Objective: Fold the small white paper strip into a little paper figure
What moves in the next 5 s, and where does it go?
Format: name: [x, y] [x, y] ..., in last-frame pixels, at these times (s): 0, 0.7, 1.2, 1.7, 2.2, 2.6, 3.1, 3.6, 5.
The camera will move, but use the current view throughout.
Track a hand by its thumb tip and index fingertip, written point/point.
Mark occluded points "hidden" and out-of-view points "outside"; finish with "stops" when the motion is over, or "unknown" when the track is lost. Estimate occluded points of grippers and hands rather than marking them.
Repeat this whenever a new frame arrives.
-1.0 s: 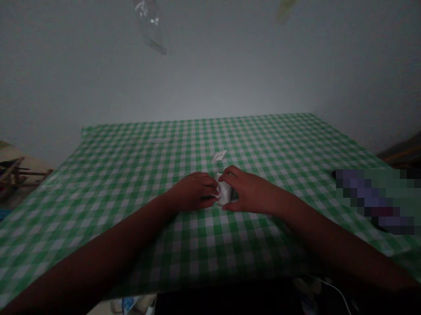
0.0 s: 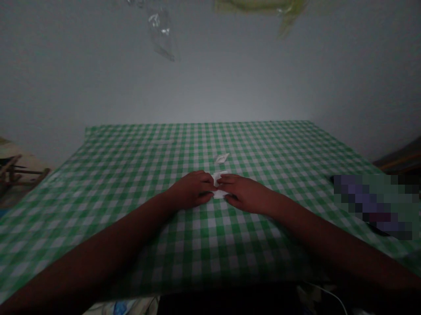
left hand: [212, 195]/[217, 192] [212, 196]/[217, 189] [208, 197]/[213, 198] [209, 201]/[215, 202] [208, 202]/[214, 202] [207, 202]/[213, 204] [207, 204]/[214, 205] [207, 204]/[214, 204] [208, 187]/[214, 184]
right hand: [226, 197]/[214, 190] [227, 202]/[218, 196] [228, 203]/[214, 195] [229, 202]/[218, 198] [228, 206]/[216, 198] [228, 209]/[216, 198] [228, 210]/[216, 198] [228, 210]/[215, 198] [227, 211]/[216, 192]

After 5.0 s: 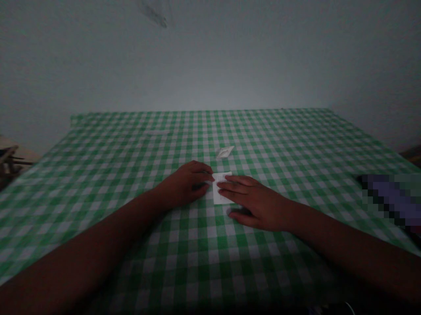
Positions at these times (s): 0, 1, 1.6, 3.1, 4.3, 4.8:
left hand: [208, 187]/[215, 182] [208, 186]/[212, 186] [209, 209]/[216, 210] [208, 186]/[216, 182] [218, 198]/[217, 188] [218, 197]/[222, 183]
right hand: [231, 217]/[218, 193] [234, 210]/[219, 196] [233, 212]/[219, 195] [233, 213]/[219, 196] [238, 186]/[228, 184] [241, 188]/[229, 185]

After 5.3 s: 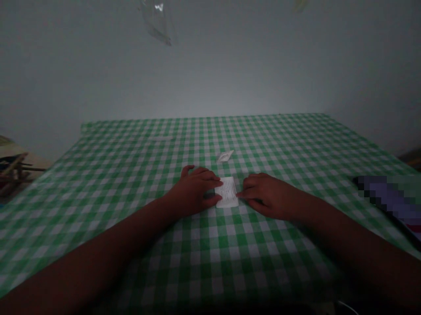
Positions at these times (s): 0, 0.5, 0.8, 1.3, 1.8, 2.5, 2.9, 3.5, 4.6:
left hand: [219, 199]/[224, 187] [219, 198]/[224, 187] [219, 199]/[224, 187] [219, 198]/[225, 188] [220, 205]/[226, 194] [219, 204]/[226, 194] [219, 204]/[226, 194] [220, 204]/[226, 194] [221, 210]/[226, 193]
right hand: [246, 201]/[239, 204] [239, 185]/[235, 185] [237, 182]/[233, 178] [234, 185]/[233, 185] [237, 190]/[238, 191] [236, 192]/[239, 190] [237, 204]/[245, 203] [239, 209]/[252, 208] [240, 215]/[254, 212]

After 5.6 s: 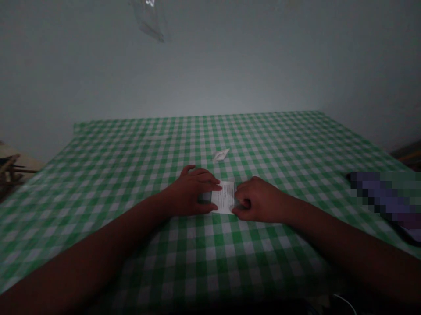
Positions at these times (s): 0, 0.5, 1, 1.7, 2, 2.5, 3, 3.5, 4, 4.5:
right hand: [235, 212]/[249, 210] [235, 185]/[248, 188] [234, 199]/[247, 199] [234, 195]/[248, 196] [236, 209]/[248, 209] [234, 180]/[246, 184] [230, 202]/[243, 203] [233, 187]/[245, 190] [236, 199]/[248, 201] [236, 210]/[249, 209]

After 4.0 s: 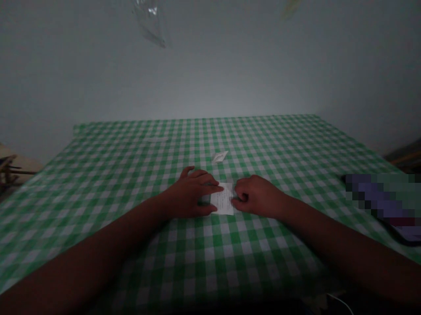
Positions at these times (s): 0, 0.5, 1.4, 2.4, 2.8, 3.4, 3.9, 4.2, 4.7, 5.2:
left hand: [215, 211]/[224, 192] [215, 211]/[224, 192] [215, 211]/[224, 192] [215, 212]/[224, 192] [215, 211]/[224, 191] [214, 202]/[215, 190] [215, 201]/[214, 191] [215, 202]/[214, 191] [218, 210]/[220, 199] [218, 216]/[228, 201]
right hand: [234, 201]/[246, 202] [234, 211]/[247, 210] [233, 183]/[245, 188] [234, 197]/[246, 199] [232, 182]/[244, 187] [240, 183]/[237, 182] [240, 179]/[241, 178] [235, 188]/[237, 184] [238, 188]/[234, 183] [235, 191]/[233, 191]

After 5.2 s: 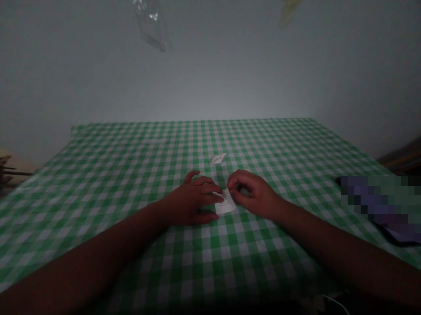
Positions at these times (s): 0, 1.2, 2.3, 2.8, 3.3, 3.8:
left hand: [216, 219]/[226, 203] [209, 203]/[213, 201] [208, 203]/[213, 201] [207, 204]/[213, 201] [205, 204]/[211, 201] [202, 205]/[212, 201]
right hand: [233, 194]/[231, 193] [227, 211]/[221, 206] [226, 214]/[220, 215] [224, 205]/[216, 204] [224, 209]/[213, 202] [224, 210]/[212, 202]

